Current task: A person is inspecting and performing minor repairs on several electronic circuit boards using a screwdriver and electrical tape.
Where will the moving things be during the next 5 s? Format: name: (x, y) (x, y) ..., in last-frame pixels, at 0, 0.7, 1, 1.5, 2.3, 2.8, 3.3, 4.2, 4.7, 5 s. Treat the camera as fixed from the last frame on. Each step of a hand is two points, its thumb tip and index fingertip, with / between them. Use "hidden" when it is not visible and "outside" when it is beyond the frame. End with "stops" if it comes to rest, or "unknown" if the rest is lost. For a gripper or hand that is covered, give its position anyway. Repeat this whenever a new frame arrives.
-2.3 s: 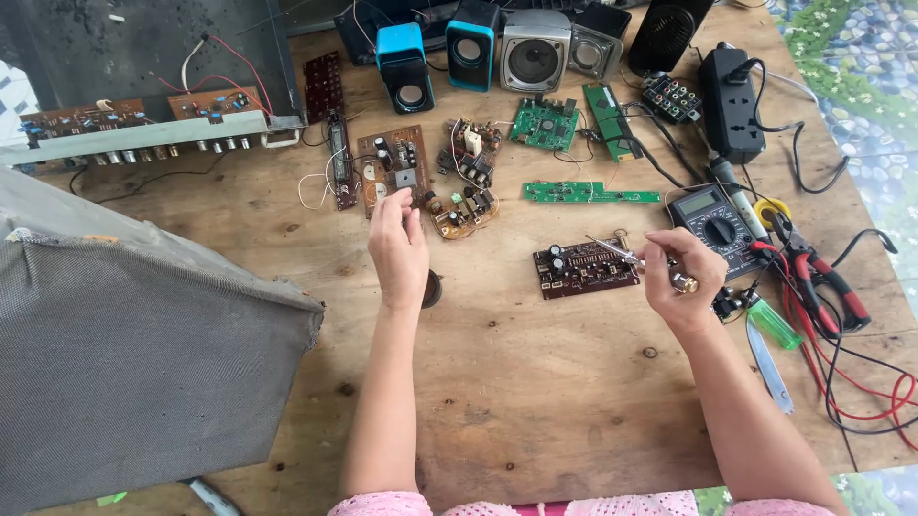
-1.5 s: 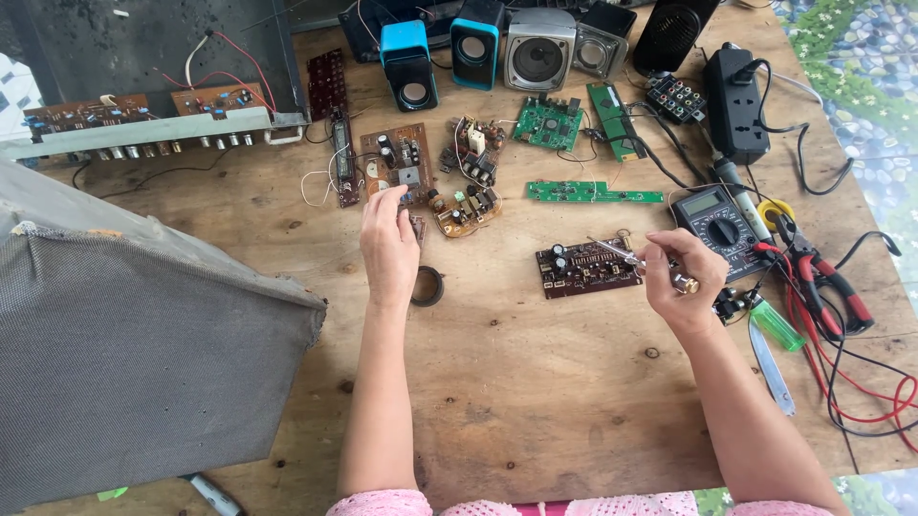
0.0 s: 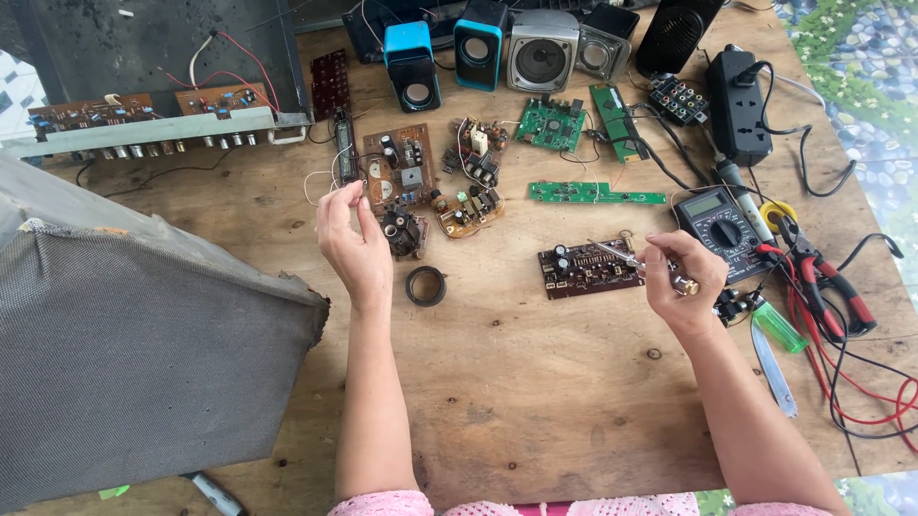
small tan circuit board with audio jacks: (469, 212) (469, 212) (469, 212) (469, 212) (469, 212) (469, 212) (469, 212) (481, 209) (481, 210) (499, 217)
left hand: (361, 201)/(361, 185) (402, 205)/(404, 190) (436, 222)/(441, 198) (407, 214)/(412, 191) (414, 238)/(370, 193) (414, 240)/(382, 197) (403, 237)/(371, 198) (480, 220)/(473, 210) (484, 219)/(479, 208) (500, 225)/(498, 215)

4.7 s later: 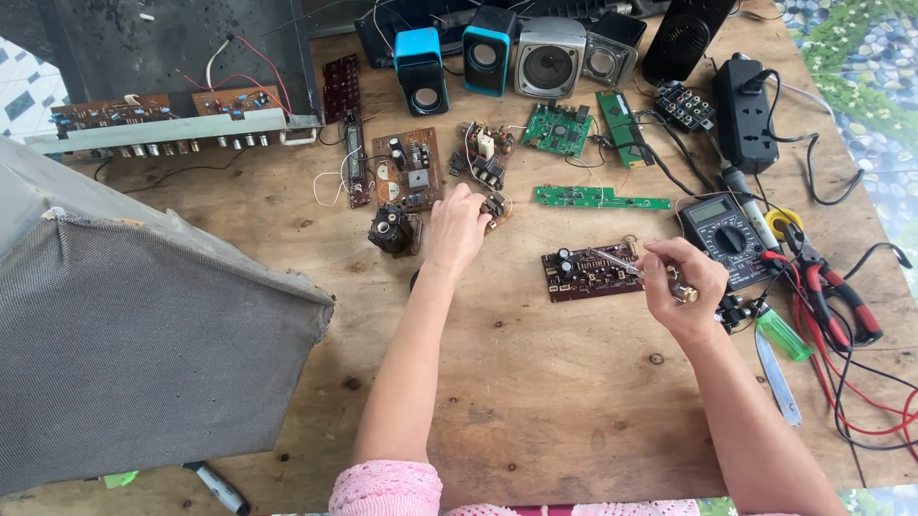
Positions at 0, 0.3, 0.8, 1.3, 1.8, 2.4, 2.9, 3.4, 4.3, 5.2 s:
small tan circuit board with audio jacks: (485, 212) (503, 220) (534, 196) (525, 200) (524, 202) stops
left hand: (488, 221)/(484, 211) (504, 228)/(502, 218) (544, 203)/(534, 200) (538, 199)/(529, 190) (553, 199)/(527, 190) (413, 181)/(405, 157) (353, 186)/(342, 170) (352, 210)/(344, 193) (381, 199)/(367, 179) (414, 204)/(400, 172)
right hand: (647, 255)/(643, 249) (647, 255)/(644, 249) (648, 254)/(643, 250) (645, 253)/(643, 250) (644, 254)/(641, 251) (642, 255)/(637, 251) (642, 252)/(639, 250) (642, 252)/(637, 250) (634, 257)/(633, 247) (628, 261)/(626, 252)

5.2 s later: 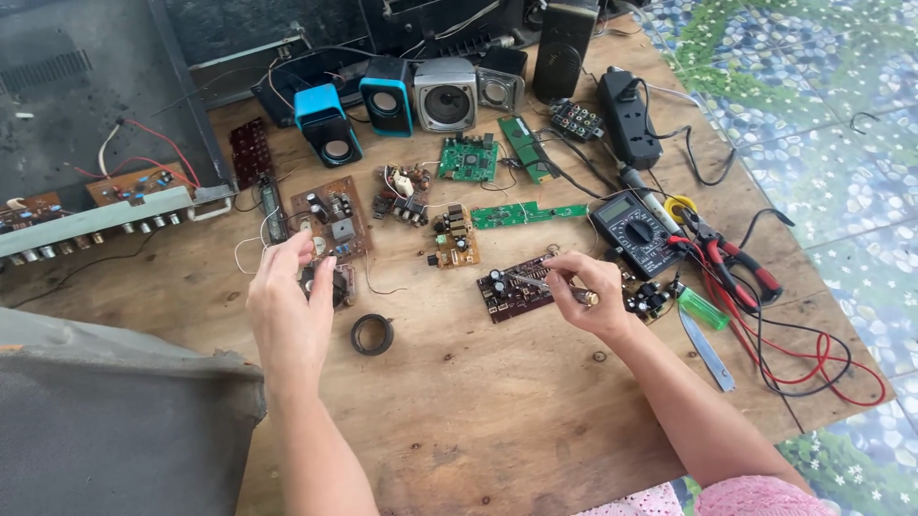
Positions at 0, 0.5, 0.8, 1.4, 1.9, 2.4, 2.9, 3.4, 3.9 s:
clear-handled screwdriver: (555, 288) (544, 302) (553, 351) (648, 392) (726, 333) (711, 339) (722, 343) (634, 331) (578, 302)
yellowish circuit board with black components: (643, 297) (643, 297) (643, 297) (643, 297) (643, 297) (627, 306) stops
left hand: (329, 261)/(309, 233) (336, 302)/(310, 267) (338, 316)/(309, 282) (423, 350)/(412, 322) (502, 382)/(503, 356) (600, 347)/(596, 304) (622, 364)/(623, 335) (505, 310)/(492, 263) (510, 320)/(499, 265)
right hand: (548, 273)/(543, 266) (540, 291)/(530, 291) (550, 362)/(546, 355) (671, 395)/(647, 398) (731, 312)/(730, 304) (722, 318)/(714, 307) (734, 321)/(729, 312) (629, 313)/(625, 301) (567, 289)/(563, 275)

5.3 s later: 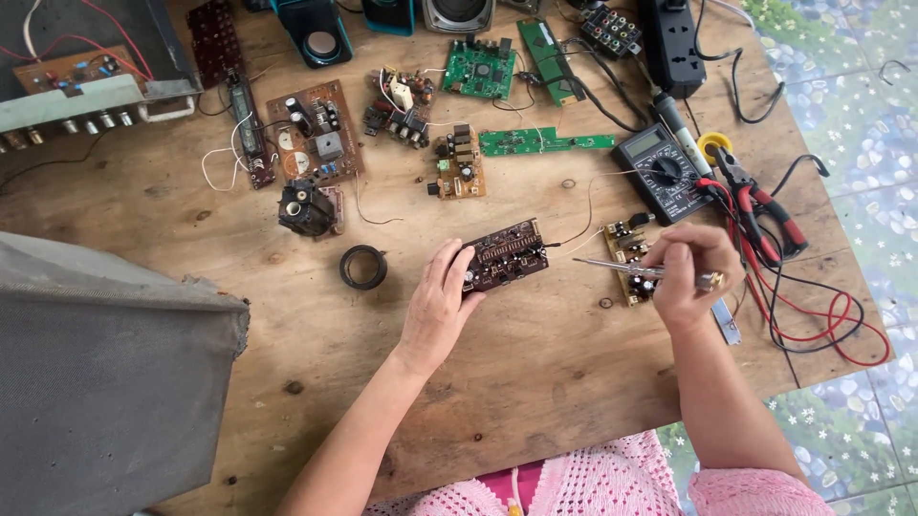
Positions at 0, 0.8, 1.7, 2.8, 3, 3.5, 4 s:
clear-handled screwdriver: (650, 271) (584, 304) (551, 301) stops
maroon rectangular circuit board: (498, 258) (496, 257) (493, 259) (463, 252) stops
thin wire with black tip: (585, 225) (584, 222) (581, 218) (587, 219) (587, 219) (595, 200) (608, 199)
left hand: (481, 295)/(471, 247) (484, 296)/(468, 244) (478, 295)/(460, 238) (538, 294)/(542, 270) (577, 275)/(579, 254) (595, 240)/(592, 244) (591, 241)/(587, 247)
right hand: (674, 238)/(664, 239) (591, 312)/(594, 295) (554, 264)/(561, 261) (630, 247)/(626, 231) (612, 263)/(613, 237) (626, 252)/(631, 224) (636, 244)/(648, 209)

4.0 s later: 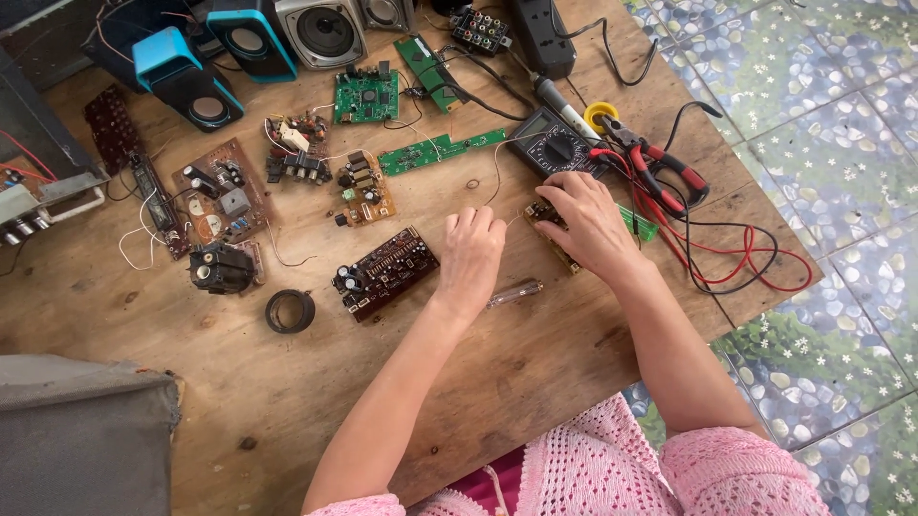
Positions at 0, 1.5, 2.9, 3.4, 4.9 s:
long narrow green circuit board: (440, 149) (440, 149) (443, 152) (445, 208) (417, 253)
thin wire with black tip: (495, 193) (512, 232) (502, 240) stops
left hand: (498, 236)/(495, 242) (524, 281)/(527, 277) (395, 364)/(392, 349) (366, 333)/(349, 298) (410, 229)/(409, 205)
right hand: (539, 228)/(541, 193) (534, 224)/(535, 191) (466, 163)/(459, 142) (479, 222)/(470, 206) (440, 200)/(429, 193)

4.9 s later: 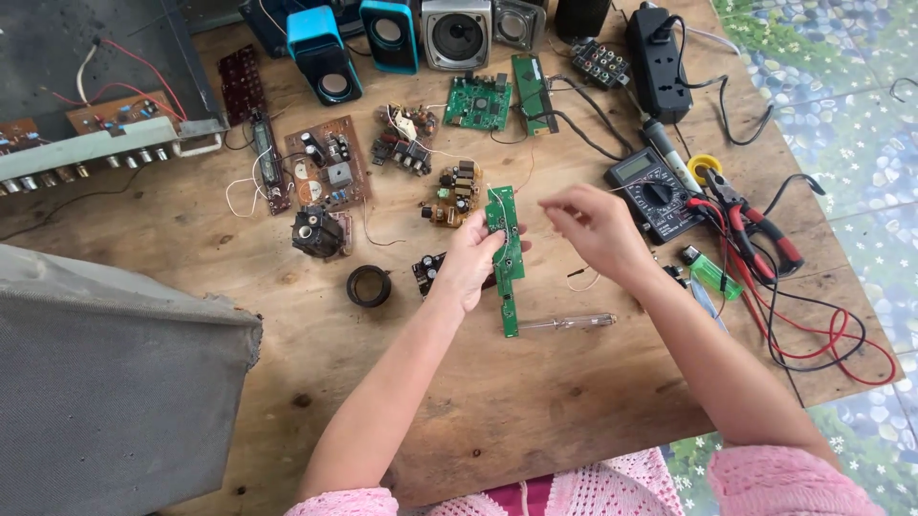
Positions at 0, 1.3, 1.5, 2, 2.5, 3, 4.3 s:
left hand: (507, 234)/(511, 211) (511, 223)/(523, 198) (512, 223)/(522, 197) (510, 226)/(519, 196) (528, 187)/(527, 182) (528, 182)/(530, 174) (535, 187)/(534, 180)
right hand: (550, 213)/(541, 204) (531, 187)/(527, 180) (532, 188)/(529, 183) (534, 195)/(529, 189) stops

